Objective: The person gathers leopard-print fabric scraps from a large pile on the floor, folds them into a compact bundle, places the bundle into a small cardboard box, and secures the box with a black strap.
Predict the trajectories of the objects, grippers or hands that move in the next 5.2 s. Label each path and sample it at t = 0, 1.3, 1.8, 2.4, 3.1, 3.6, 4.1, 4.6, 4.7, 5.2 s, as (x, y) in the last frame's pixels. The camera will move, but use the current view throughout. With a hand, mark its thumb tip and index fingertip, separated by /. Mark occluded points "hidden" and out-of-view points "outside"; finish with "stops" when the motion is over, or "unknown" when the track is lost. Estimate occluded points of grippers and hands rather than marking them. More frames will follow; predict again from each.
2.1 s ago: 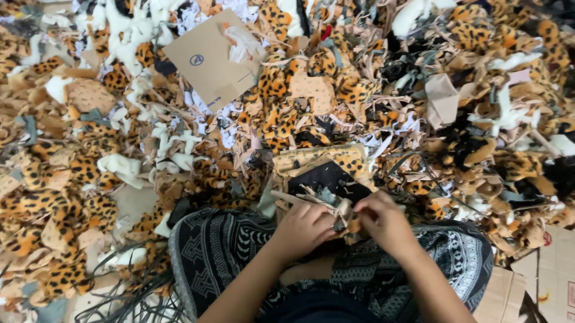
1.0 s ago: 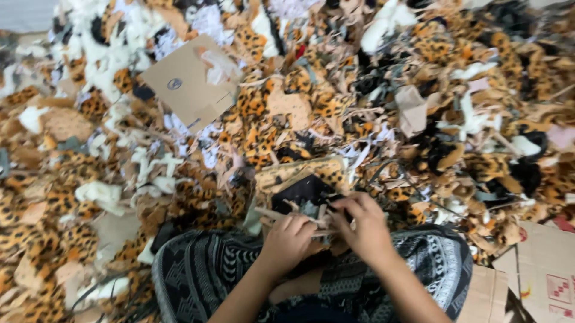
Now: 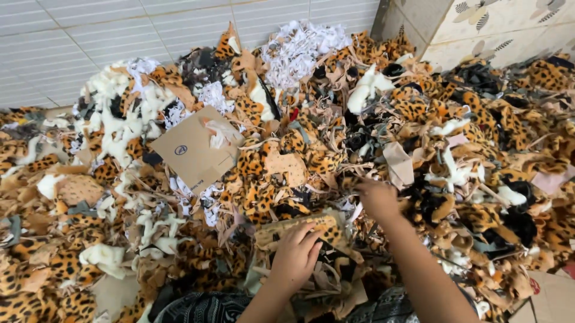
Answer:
white fabric strip: (356, 212) (346, 207) (378, 184) (287, 232) (294, 256) (318, 255) (308, 263) (304, 262) (305, 263) (310, 269)
bunch of beige and grey fabric strips: hidden hidden hidden hidden hidden (353, 211) (353, 201) (393, 172) (410, 165) (348, 215)
ragged white fabric scrap: hidden hidden hidden hidden hidden hidden hidden (404, 155) (426, 140) (364, 184)
left hand: (320, 242)/(324, 230) (330, 248)/(327, 232) (336, 241)/(337, 230) (244, 219)/(256, 209) (314, 280)/(313, 253) (325, 258)/(326, 243) (331, 242)/(334, 234) (337, 249)/(335, 234) (335, 243)/(334, 229) (302, 251)/(282, 194)
right hand: (362, 191)/(352, 186) (349, 217)/(356, 202) (393, 181)/(392, 181) (327, 226)/(324, 218) (309, 281)/(318, 246) (362, 212)/(358, 207) (361, 201)/(361, 198) (423, 164)/(420, 159) (444, 150)/(442, 142) (392, 199)/(385, 182)

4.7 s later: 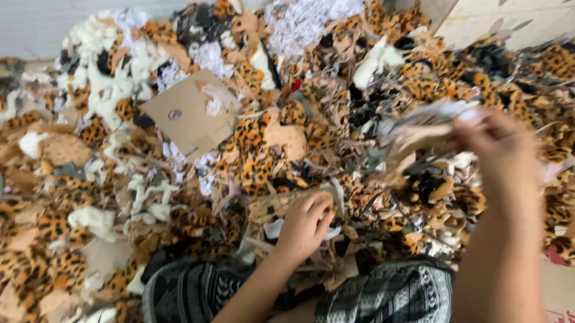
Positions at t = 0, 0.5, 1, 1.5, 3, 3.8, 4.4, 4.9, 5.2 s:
bunch of beige and grey fabric strips: (420, 136) (356, 182) (348, 183) (297, 218) (299, 214) (308, 218) (310, 221) (302, 224) (294, 222)
ragged white fabric scrap: (440, 111) (380, 147) (361, 161) (299, 200) (311, 178) (346, 195) (376, 209) stops
left hand: (332, 212)/(332, 199) (303, 217)/(285, 160) (331, 219)/(330, 202) (271, 228)/(269, 222) (306, 237)/(300, 214) (302, 237)/(297, 213) (303, 236)/(297, 211) (297, 234)/(292, 211) (286, 228)/(277, 221)
right hand: (456, 124)/(455, 115) (401, 168)/(395, 151) (390, 182)/(385, 164) (321, 215)/(322, 209) (314, 193)/(319, 184) (336, 210)/(332, 203) (379, 187)/(374, 180) (303, 227)/(308, 206) (300, 212)/(283, 201)

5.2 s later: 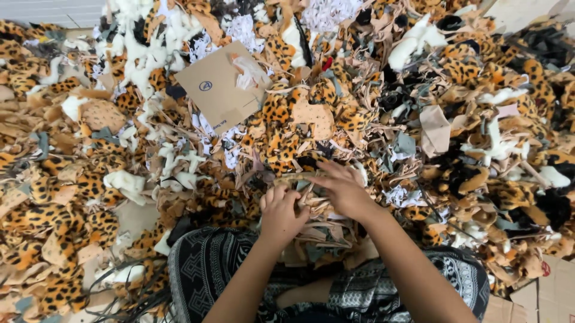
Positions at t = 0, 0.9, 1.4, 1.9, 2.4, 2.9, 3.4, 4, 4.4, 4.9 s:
tan-backed leopard-print piece: (314, 118) (314, 118) (314, 118) (312, 115) (293, 137) (312, 129) (317, 127) stops
thin beige fabric strip: hidden hidden hidden hidden hidden hidden (374, 103) (309, 178) (310, 185) (303, 188)
left hand: (307, 208)/(299, 201) (317, 235)/(317, 207) (307, 203)/(310, 185) (284, 164)/(293, 161) (296, 138)/(291, 137) (308, 140)/(298, 129) (301, 138)/(307, 132) (301, 175)/(305, 171) (304, 186)/(305, 185) (296, 182)/(299, 184)
right hand: (324, 193)/(308, 180) (320, 232)/(327, 203) (340, 148)/(336, 142) (331, 118)/(334, 115) (331, 151)/(326, 145) (354, 162)/(356, 165) (380, 103)/(382, 107) (308, 190)/(312, 186) (311, 183)/(313, 179) (308, 189)/(307, 186)

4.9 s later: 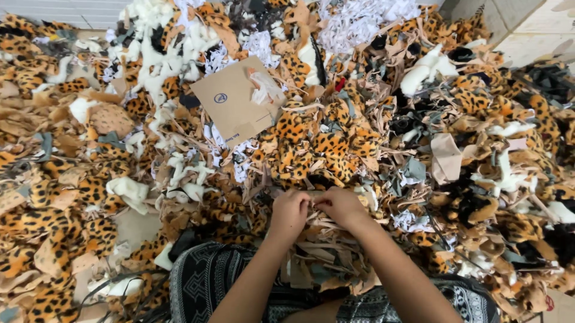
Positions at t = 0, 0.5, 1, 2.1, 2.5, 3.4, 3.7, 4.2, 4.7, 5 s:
tan-backed leopard-print piece: (329, 145) (329, 145) (329, 145) (329, 145) (329, 145) (329, 145) (329, 145) (350, 189) (334, 219) (327, 219)
thin beige fabric strip: (313, 205) (338, 225) hidden hidden hidden hidden hidden hidden hidden hidden
long leopard-print strip: hidden (360, 160) (382, 136) (335, 204) (332, 204) (333, 208) (345, 205) hidden hidden hidden
left hand: (307, 199)/(309, 201) (328, 223)/(321, 201) (326, 180)/(325, 156) (305, 201)/(303, 193) (296, 203)/(297, 201) (341, 227)/(336, 204) (330, 202)/(330, 192) (340, 165)/(327, 136) (310, 205)/(304, 199) (301, 210)/(296, 206)
right hand: (318, 207)/(316, 204) (362, 180)/(351, 169) (385, 139)/(384, 135) (367, 201)/(367, 195) (363, 201)/(366, 198) (343, 198)/(344, 191) (337, 148)/(348, 129) (340, 172)/(330, 158) (348, 226)/(343, 200) (348, 220)/(351, 199)

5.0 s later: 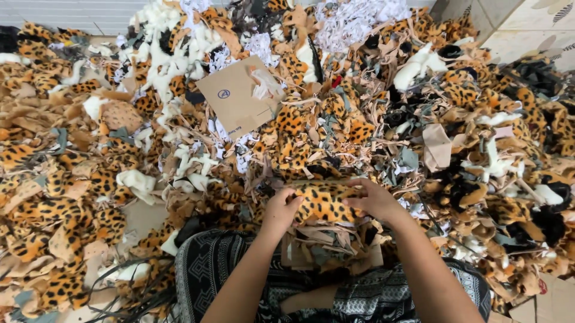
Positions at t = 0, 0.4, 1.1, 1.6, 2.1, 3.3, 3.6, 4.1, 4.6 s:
leopard-print fabric piece: (359, 131) (359, 131) (359, 131) (356, 128) (347, 155) (363, 203) (362, 195) (347, 202) (333, 199)
left hand: (301, 197)/(296, 194) (302, 199)/(297, 193) (322, 208)/(320, 201) (323, 174)/(325, 174) (329, 150)/(338, 152) (337, 195)/(347, 189) (340, 206)/(346, 180) (331, 211)/(337, 200) (337, 226)/(338, 207)
right hand: (345, 204)/(348, 185) (340, 204)/(350, 183) (341, 210)/(338, 206) (357, 134)/(364, 130) (361, 156)/(356, 145) (387, 207)/(391, 186) (381, 197)/(387, 183) (366, 215)/(369, 197) (339, 220)/(356, 202)

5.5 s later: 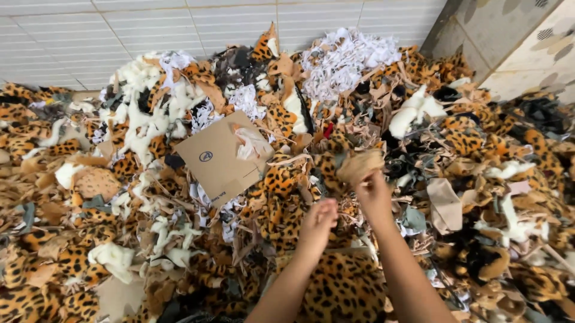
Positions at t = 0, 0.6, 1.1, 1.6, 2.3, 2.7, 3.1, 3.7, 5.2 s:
wide leopard-print fabric piece: (359, 165) (318, 208) (343, 299) outside outside outside (336, 320) (336, 320) hidden
small leopard-print fabric piece: hidden hidden (324, 209) (324, 209) (324, 209) (324, 209) (324, 209) (338, 193) outside
left hand: (335, 211)/(335, 202) (314, 209)/(311, 203) (312, 285)/(312, 270) (293, 312)/(291, 305) (312, 319)/(315, 307) (329, 305)/(329, 281) (332, 291)/(328, 264) (308, 253)/(320, 245) outside
right hand: (354, 179)/(357, 178) (367, 192)/(376, 181) (368, 278)/(368, 254) (371, 322)/(382, 294) (359, 322)/(346, 314) (352, 290)/(347, 276) (332, 280)/(340, 259) (354, 190)/(353, 199) outside/(380, 309)

